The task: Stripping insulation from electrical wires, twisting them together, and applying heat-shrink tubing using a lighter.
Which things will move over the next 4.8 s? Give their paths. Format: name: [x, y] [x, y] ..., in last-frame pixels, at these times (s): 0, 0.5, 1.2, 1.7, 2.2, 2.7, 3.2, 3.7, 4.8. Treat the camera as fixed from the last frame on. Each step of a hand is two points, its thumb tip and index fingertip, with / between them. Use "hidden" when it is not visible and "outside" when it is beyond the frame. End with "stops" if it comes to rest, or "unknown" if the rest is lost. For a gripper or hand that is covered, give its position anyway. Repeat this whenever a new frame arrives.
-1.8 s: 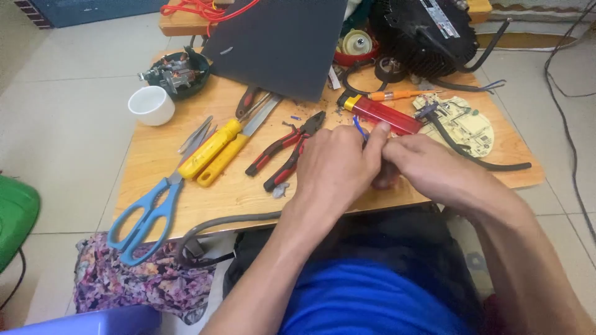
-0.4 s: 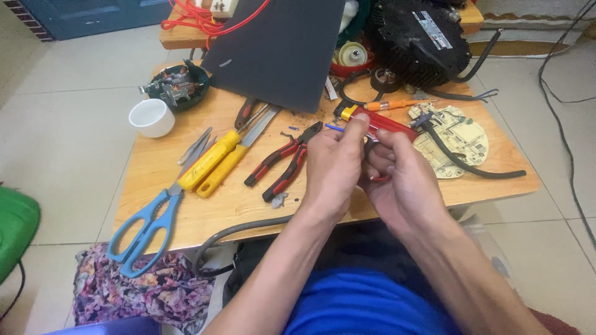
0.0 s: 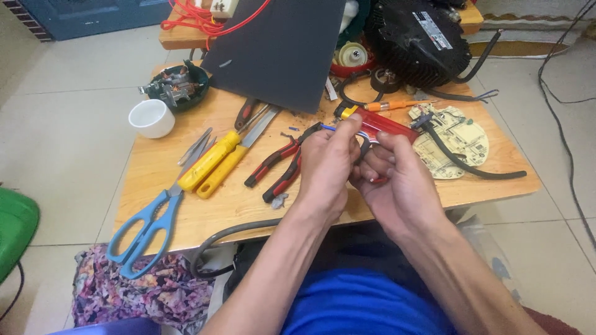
grey multi-core electrical cable: [238, 228] [238, 233] [246, 231] [255, 234] [253, 227] [267, 248] [319, 227] [313, 216] [407, 159]
left hand: [360, 115]/[355, 151] [347, 115]/[336, 151] [346, 111]/[360, 138] [360, 140]/[368, 135] [372, 144]/[377, 142] [369, 149]/[373, 157] [367, 151]/[359, 144] [357, 126]/[355, 127] [424, 165]/[441, 179]
right hand: [384, 131]/[402, 163] [384, 133]/[399, 165] [390, 138]/[373, 134] [384, 138]/[380, 132] [390, 130]/[384, 130] [364, 142]/[364, 138] [371, 134]/[359, 133] [362, 158]/[366, 146] [324, 79]/[315, 81]

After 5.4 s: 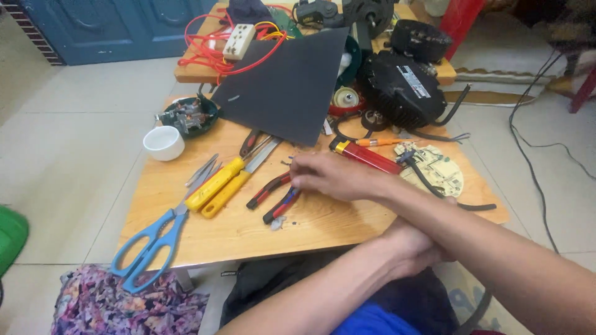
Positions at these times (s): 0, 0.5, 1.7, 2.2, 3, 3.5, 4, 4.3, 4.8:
grey multi-core electrical cable: [484, 300] [438, 216] [443, 219] [447, 220] [453, 231] [454, 232] [450, 229] [448, 228] [445, 227]
left hand: [461, 233]/[463, 239] [316, 191]/[312, 207] [292, 170]/[305, 179] [305, 155]/[314, 168] [303, 143]/[318, 157] [313, 164]/[318, 158] [318, 167]/[324, 166] [311, 160]/[315, 162] [312, 168]/[316, 170]
right hand: [297, 181]/[293, 183] [310, 172]/[310, 175] [333, 165]/[321, 167] [337, 160]/[333, 180] [352, 146]/[325, 148] [346, 157]/[342, 159] [328, 160]/[327, 154] [323, 175]/[325, 187] [326, 169]/[355, 137]

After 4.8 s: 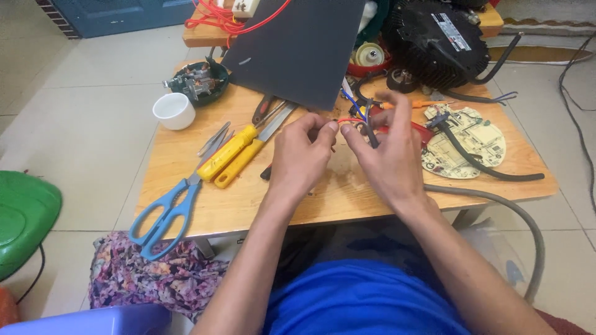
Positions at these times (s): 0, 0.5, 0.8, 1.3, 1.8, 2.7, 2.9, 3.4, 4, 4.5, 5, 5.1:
grey multi-core electrical cable: [484, 195] [493, 188] [496, 183] [496, 182] [496, 181] [508, 213] [513, 219] [522, 219] [517, 212] stops
left hand: [331, 130]/[336, 133] [331, 131]/[336, 134] [329, 135]/[334, 136] [330, 129]/[334, 129] [323, 128]/[328, 127] [303, 135]/[304, 134] [336, 141]/[335, 138] [356, 148]/[351, 148] [350, 150]/[347, 146] [360, 150]/[359, 148] [359, 153]/[361, 151] [360, 155]/[361, 151]
right hand: [347, 130]/[381, 93] [343, 123]/[357, 120] [341, 132]/[357, 122] [352, 145]/[363, 125] [360, 145]/[363, 117] [386, 131]/[376, 151] [398, 125]/[382, 141] [404, 123]/[383, 134] [382, 138]/[365, 159] [376, 141]/[372, 166] stops

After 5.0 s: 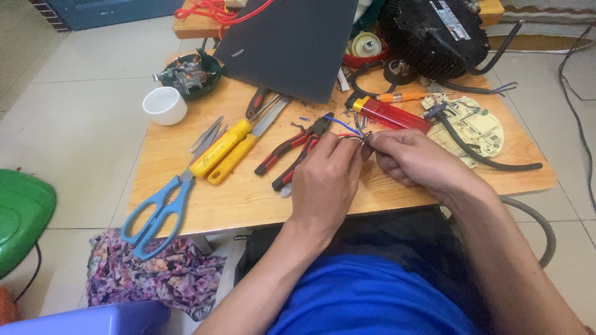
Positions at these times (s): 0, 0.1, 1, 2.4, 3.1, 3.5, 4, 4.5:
grey multi-core electrical cable: [517, 204] [517, 204] [516, 206] [485, 206] [482, 207] [489, 203] [493, 200] [494, 192]
right hand: [373, 136]/[378, 161] [372, 136]/[375, 161] [368, 142]/[372, 163] [364, 149]/[363, 146] [364, 148]/[363, 144] [367, 149]/[364, 148] [371, 144]/[366, 150] [372, 143]/[375, 167]

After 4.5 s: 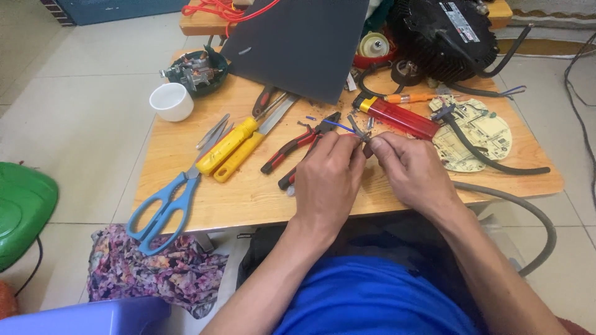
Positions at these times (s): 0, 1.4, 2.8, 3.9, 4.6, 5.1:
grey multi-core electrical cable: [498, 194] [490, 206] [478, 209] [471, 219] stops
left hand: [359, 148]/[358, 146] [349, 150]/[350, 146] [353, 128]/[352, 125] [357, 146]/[358, 145] [362, 147]/[355, 149] [361, 143]/[357, 145]
right hand: [375, 143]/[378, 167] [366, 152]/[365, 151] [357, 153]/[359, 150] [370, 147]/[371, 146] stops

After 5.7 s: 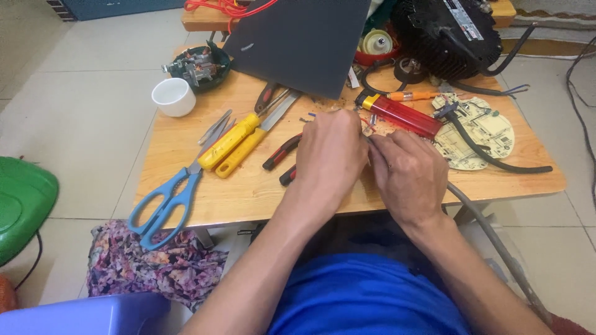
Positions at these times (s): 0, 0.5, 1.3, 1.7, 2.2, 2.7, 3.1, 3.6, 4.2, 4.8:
grey multi-core electrical cable: [475, 212] [471, 217] [472, 219] [494, 225] [504, 222] [508, 220] [543, 255] [377, 137] [398, 141] [435, 219]
double-edge razor blade: hidden [351, 113] [349, 110] [356, 111] [365, 114] [369, 118] [357, 114] hidden hidden [382, 140]
left hand: [350, 138]/[353, 142] [352, 126]/[349, 120] [356, 123]/[352, 119] [363, 122]/[360, 121] [369, 126]/[364, 123] [373, 132]/[369, 125] [359, 127]/[357, 122] [365, 141]/[369, 138] [348, 118]/[359, 126] [377, 141]/[378, 140]
right hand: [372, 143]/[372, 141] [367, 141]/[371, 140] [362, 145]/[367, 140] [388, 124]/[384, 136] [399, 112]/[392, 120] [404, 107]/[393, 119] [390, 139]/[376, 160] [381, 144]/[379, 156] [397, 116]/[381, 134] [392, 130]/[386, 140]

